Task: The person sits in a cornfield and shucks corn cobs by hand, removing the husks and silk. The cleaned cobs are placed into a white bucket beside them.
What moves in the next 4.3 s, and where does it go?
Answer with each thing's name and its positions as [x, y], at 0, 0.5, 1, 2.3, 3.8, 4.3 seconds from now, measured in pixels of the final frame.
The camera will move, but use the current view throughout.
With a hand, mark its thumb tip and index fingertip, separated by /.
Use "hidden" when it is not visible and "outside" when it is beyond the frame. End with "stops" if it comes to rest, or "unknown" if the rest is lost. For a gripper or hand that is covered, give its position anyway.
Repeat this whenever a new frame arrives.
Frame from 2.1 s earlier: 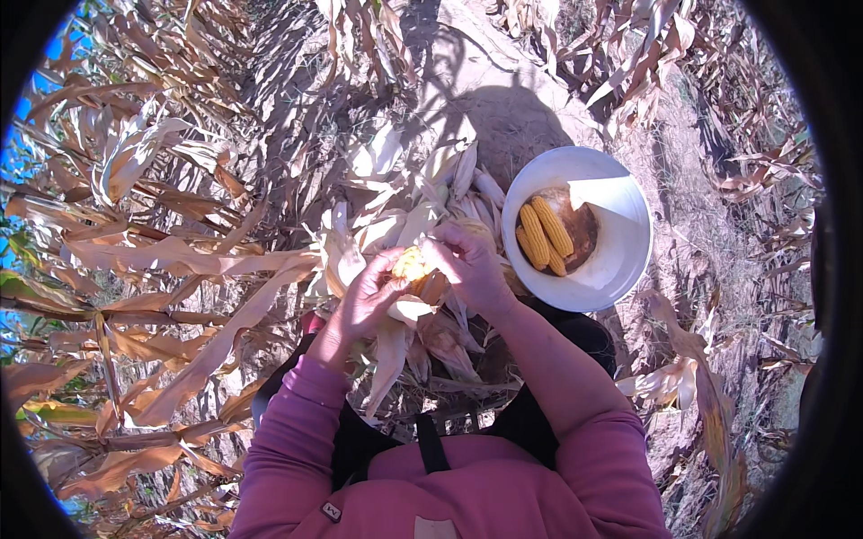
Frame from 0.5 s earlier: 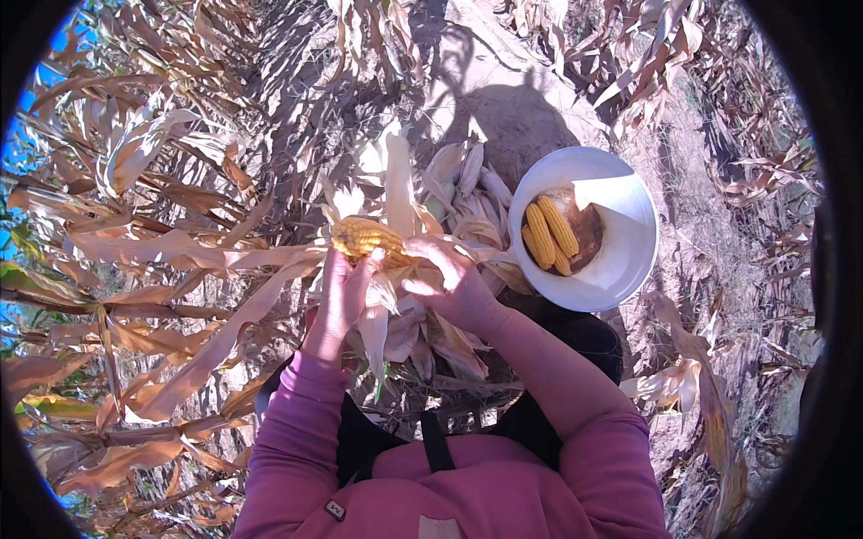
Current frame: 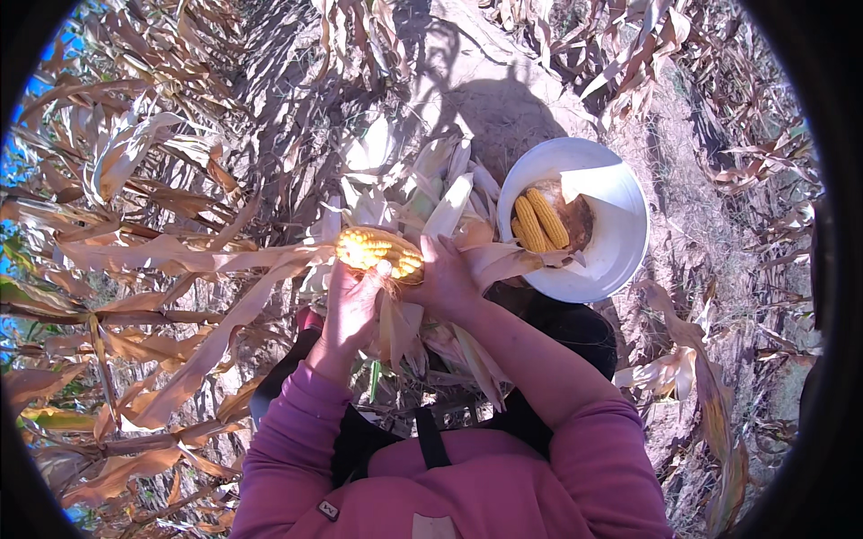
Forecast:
large yellow corn cob: [379, 253] [355, 252] [360, 246] [313, 245] [386, 254] [391, 240]
bunch of dry corn husk: [438, 280] [432, 288] [419, 313] [433, 332] hidden hidden
left hand: [383, 261]/[379, 232] [336, 252]/[339, 229] [369, 249]/[370, 227] [264, 226]/[292, 217] [334, 231]/[351, 221] [352, 237]/[347, 231]
right hand: [399, 287]/[412, 236] [389, 305]/[393, 254] [370, 335]/[362, 297] [415, 370]/[400, 346] [399, 300]/[387, 282] [406, 295]/[420, 248]

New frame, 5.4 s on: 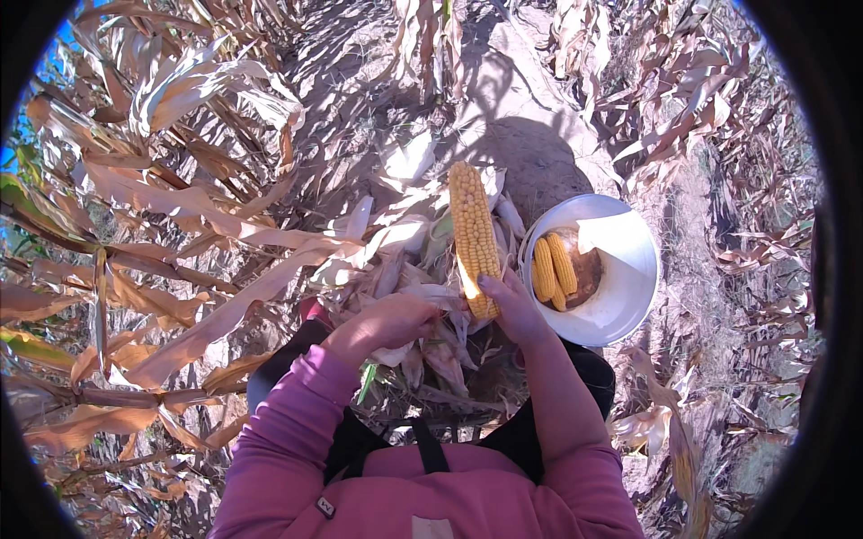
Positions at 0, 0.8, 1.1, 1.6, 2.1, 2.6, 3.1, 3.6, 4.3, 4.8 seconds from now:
large yellow corn cob: [475, 240] [455, 246] [457, 244] [459, 233] [387, 240] [404, 248] [463, 227] [467, 233] [432, 249] [494, 232]
left hand: [427, 329]/[429, 323] [442, 272]/[451, 247] [446, 284]/[449, 294] [449, 288]/[424, 245] [391, 237]/[397, 229] [395, 240]/[410, 235] [430, 269]/[428, 258] [464, 312]/[464, 318] [438, 264]/[445, 245] [471, 317]/[473, 289]
right hand: [480, 280]/[468, 267] [471, 285]/[456, 262] [467, 279]/[466, 247] [466, 275]/[475, 239] [471, 273]/[454, 291] [437, 301]/[459, 251] [493, 252]/[465, 256] [488, 257]/[473, 259] [440, 311]/[439, 279] [489, 269]/[470, 254]

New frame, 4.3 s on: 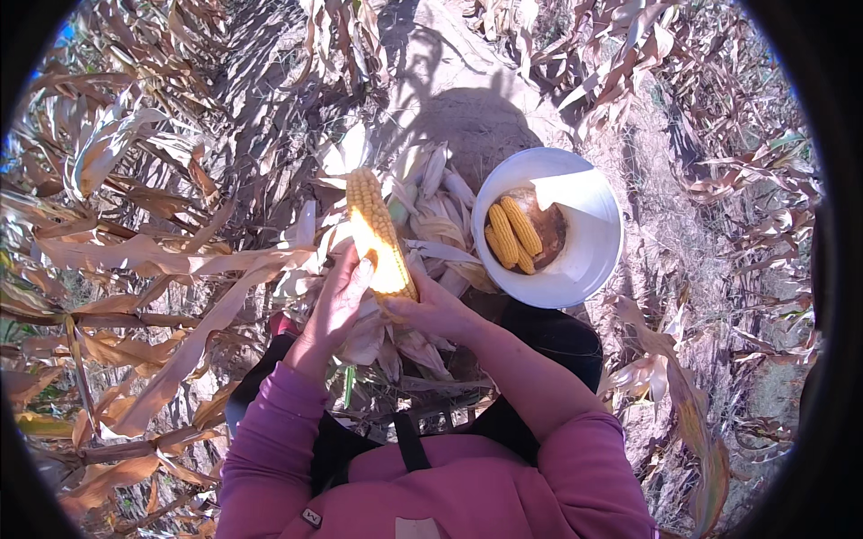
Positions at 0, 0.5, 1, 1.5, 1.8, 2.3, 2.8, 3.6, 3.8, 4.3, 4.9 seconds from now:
large yellow corn cob: [379, 240] [440, 209] [547, 229] [541, 231] [547, 249] stops
small corn cob with husk: hidden hidden [412, 348] [412, 348] [412, 348] [421, 346] [421, 295] [381, 298] [386, 291] [390, 275] [374, 268]
left hand: [368, 258]/[377, 236] [418, 304]/[420, 274] [396, 329]/[396, 306] [357, 289]/[360, 273] [268, 238]/[280, 256] [285, 275]/[284, 274] [344, 288]/[339, 274] [360, 253]/[365, 241] [373, 254]/[379, 240] [395, 267]/[379, 241] [379, 248]/[383, 231]
right hand: [386, 304]/[383, 271] [427, 251]/[407, 239] [558, 224]/[528, 230] [556, 215]/[546, 212] [423, 278]/[421, 287] [424, 372]/[434, 372] [465, 308]/[470, 302] [372, 270]/[374, 246] [381, 256]/[375, 251] [403, 233]/[385, 233] [401, 236]/[380, 235]

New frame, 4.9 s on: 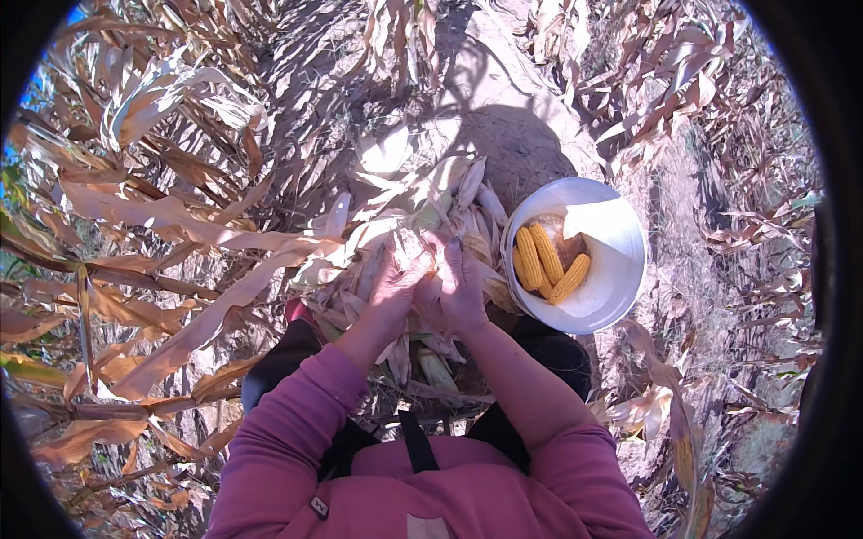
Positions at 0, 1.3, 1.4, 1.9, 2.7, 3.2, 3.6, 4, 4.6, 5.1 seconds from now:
small corn cob with husk: [415, 269] [395, 261] [398, 257] [414, 260] [423, 269] [472, 247] [453, 256] [427, 265] [431, 274] [432, 271]
left hand: [422, 251]/[426, 236] [364, 218]/[392, 216] [369, 222]/[397, 216] [376, 231]/[397, 223] [401, 242]/[409, 231] [414, 275]/[428, 270] [439, 321]/[429, 280] [433, 294]/[431, 269] [429, 296]/[428, 262] [435, 296]/[436, 263]
right hand: [447, 243]/[425, 238] [428, 278]/[435, 254] [413, 296]/[425, 260] [418, 272]/[394, 264] [423, 259]/[410, 247] [494, 218]/[475, 214] [447, 242]/[456, 226] [415, 266]/[419, 238] [444, 256]/[435, 246] [456, 236]/[441, 238]

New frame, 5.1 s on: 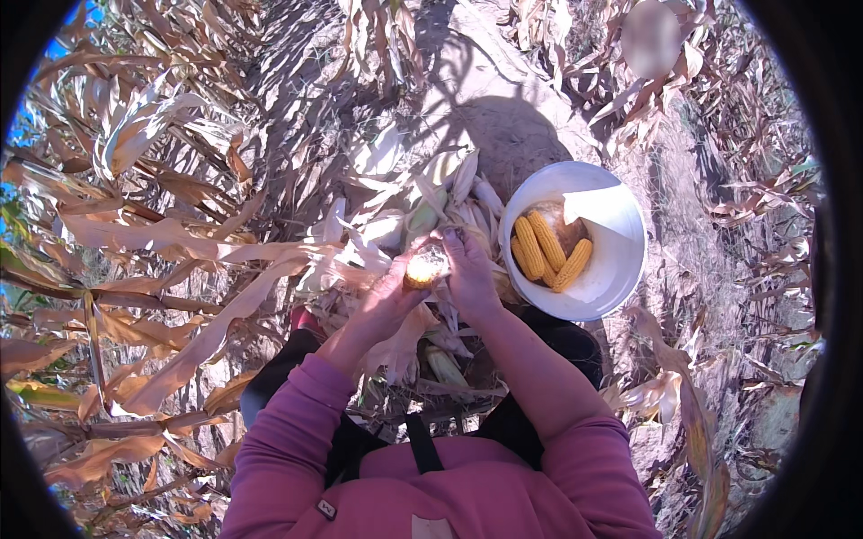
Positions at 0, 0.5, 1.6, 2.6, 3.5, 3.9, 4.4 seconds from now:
small corn cob with husk: [425, 269] [412, 266] [376, 250] [427, 266] [433, 281] [428, 274] [430, 269]
left hand: [430, 294]/[429, 261] [420, 275]/[422, 259] [351, 230]/[365, 212] [403, 272]/[412, 257] [406, 289]/[417, 274] [397, 286]/[413, 262] [402, 285]/[416, 263]
right hand: [445, 232]/[432, 235] [427, 250]/[426, 238] [403, 366]/[395, 341] [443, 280]/[443, 245] [434, 292]/[433, 256] [446, 273]/[440, 247] [449, 269]/[444, 242]

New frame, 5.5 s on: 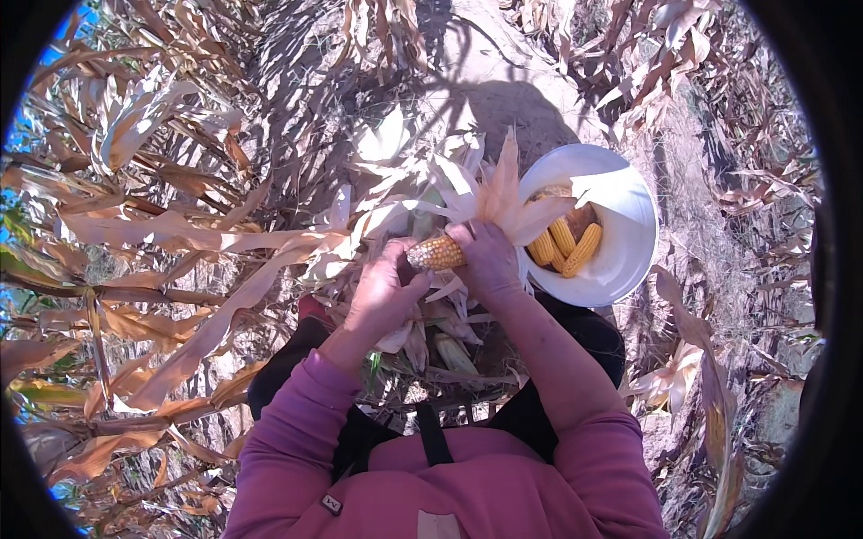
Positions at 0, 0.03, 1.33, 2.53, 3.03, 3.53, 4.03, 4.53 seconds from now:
small corn cob with husk: [438, 252] [438, 252] [443, 261] [442, 270] [442, 275] [443, 276] [445, 279] [442, 272]
left hand: [418, 272]/[421, 242] [417, 271]/[420, 242] [416, 271]/[418, 251] [410, 272]/[417, 256] [413, 274]/[421, 252] [415, 274]/[427, 257] [421, 280]/[424, 267] [414, 283]/[416, 265]
right hand: [458, 261]/[452, 229] [458, 261]/[452, 229] [450, 278]/[451, 246] [453, 293]/[452, 260] [453, 301]/[447, 262] [454, 303]/[450, 265] [458, 299]/[457, 266] [459, 291]/[461, 264]

